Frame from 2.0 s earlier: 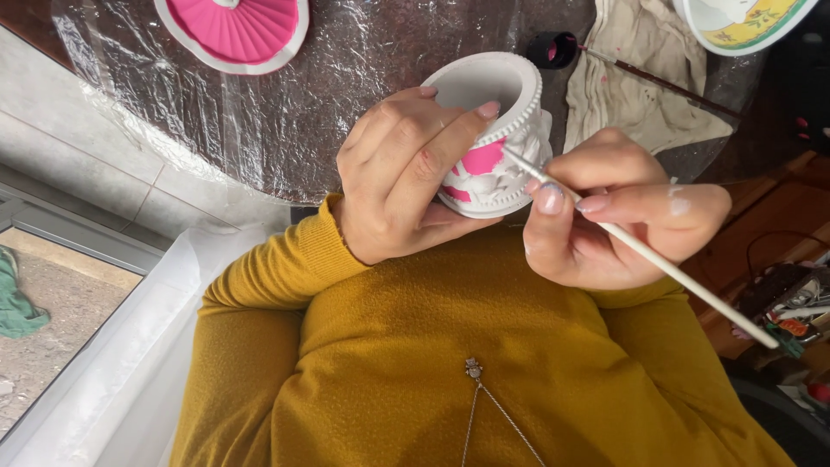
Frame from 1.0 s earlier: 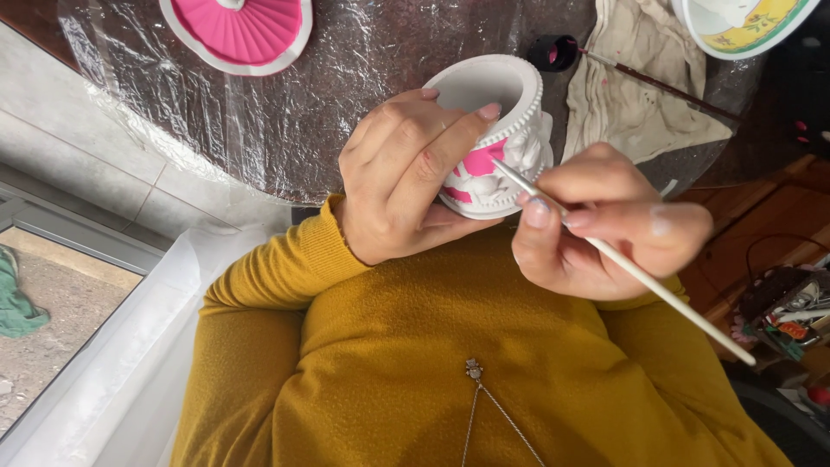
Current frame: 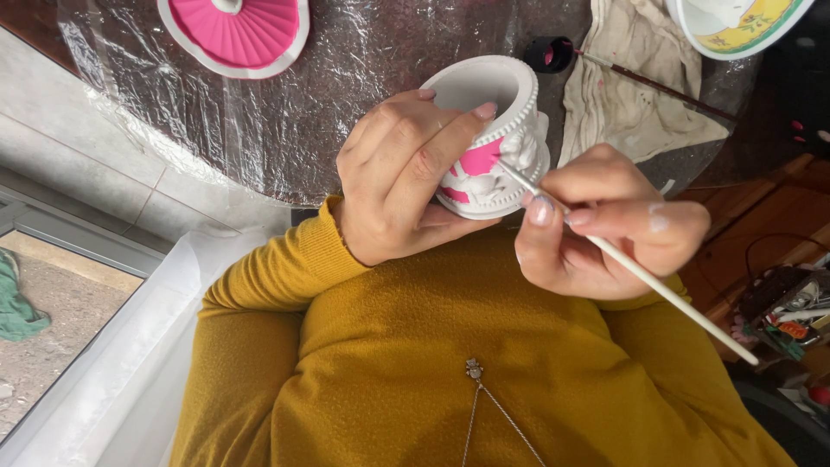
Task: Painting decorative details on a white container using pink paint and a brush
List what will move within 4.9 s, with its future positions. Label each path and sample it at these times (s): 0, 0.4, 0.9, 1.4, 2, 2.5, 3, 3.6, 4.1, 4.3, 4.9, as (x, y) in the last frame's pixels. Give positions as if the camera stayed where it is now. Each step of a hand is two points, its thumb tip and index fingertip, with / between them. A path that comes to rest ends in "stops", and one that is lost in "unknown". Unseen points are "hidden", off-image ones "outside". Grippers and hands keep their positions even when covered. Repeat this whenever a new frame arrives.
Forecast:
white-handled paintbrush: (626, 261) (619, 276) (607, 265) (584, 287) (561, 281) (570, 282) (576, 291) (716, 268) (680, 257) stops
left hand: (507, 202)/(481, 114) (510, 203)/(484, 114) (512, 202)/(483, 113) (510, 204)/(486, 111) (507, 207)/(490, 114) (509, 206)/(491, 116) (510, 207)/(491, 116) (511, 207)/(487, 117) (504, 202)/(495, 132) stops
right hand: (539, 202)/(600, 215) (533, 205)/(590, 222) (527, 201)/(584, 217) (530, 228)/(544, 227) (518, 221)/(530, 223) (520, 223)/(537, 226) (523, 217)/(534, 218) (626, 213)/(638, 198) (579, 182)/(592, 189) stops

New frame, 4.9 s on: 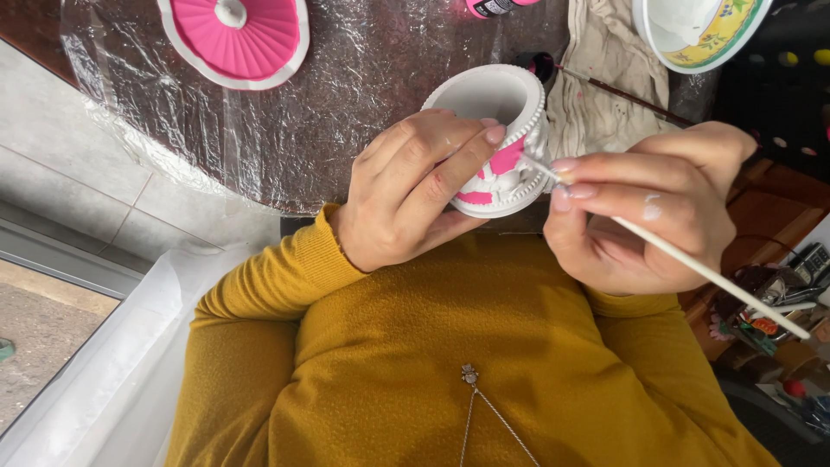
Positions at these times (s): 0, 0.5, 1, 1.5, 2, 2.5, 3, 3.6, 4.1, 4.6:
white-handled paintbrush: (664, 245) (666, 235) (660, 236) (633, 249) (626, 256) (640, 256) (638, 245) (641, 249) (633, 250) (619, 245)
right hand: (565, 181)/(581, 192) (572, 177)/(590, 187) (572, 175)/(590, 188) (554, 181)/(566, 196) (548, 187)/(556, 201) (552, 187)/(563, 203) (565, 176)/(572, 196) (563, 187)/(575, 201) (559, 178)/(569, 197) (559, 185)/(573, 202)

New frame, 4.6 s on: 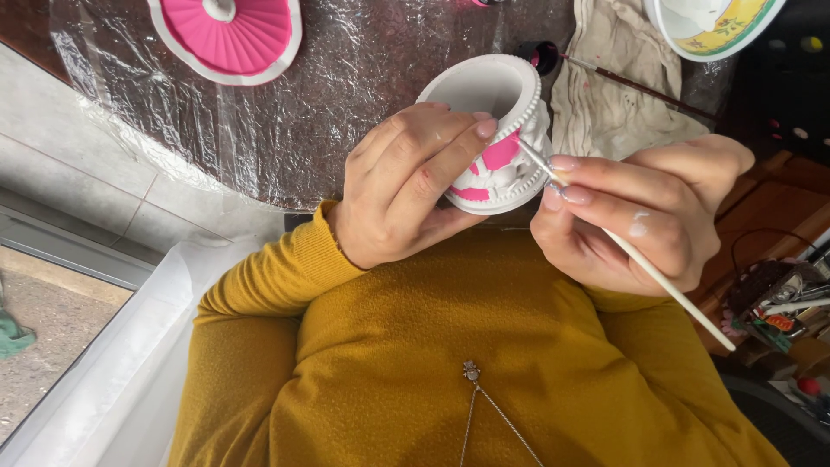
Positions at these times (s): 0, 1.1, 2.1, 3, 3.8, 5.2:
white embossed container with pink patches: (486, 134) (489, 134) (504, 162) (514, 185) (509, 158) (500, 157)
white-handled paintbrush: (625, 244) (618, 248) outside outside (677, 251) (616, 272)
left hand: (501, 199)/(482, 128) (500, 200)/(487, 130) (514, 220)/(494, 135) (511, 240)/(502, 157) (510, 223)/(485, 136) (505, 214)/(483, 142)
right hand: (562, 180)/(577, 198) (561, 183)/(568, 201) outside/(811, 134) outside (591, 219)/(608, 211) (553, 229)/(581, 227)

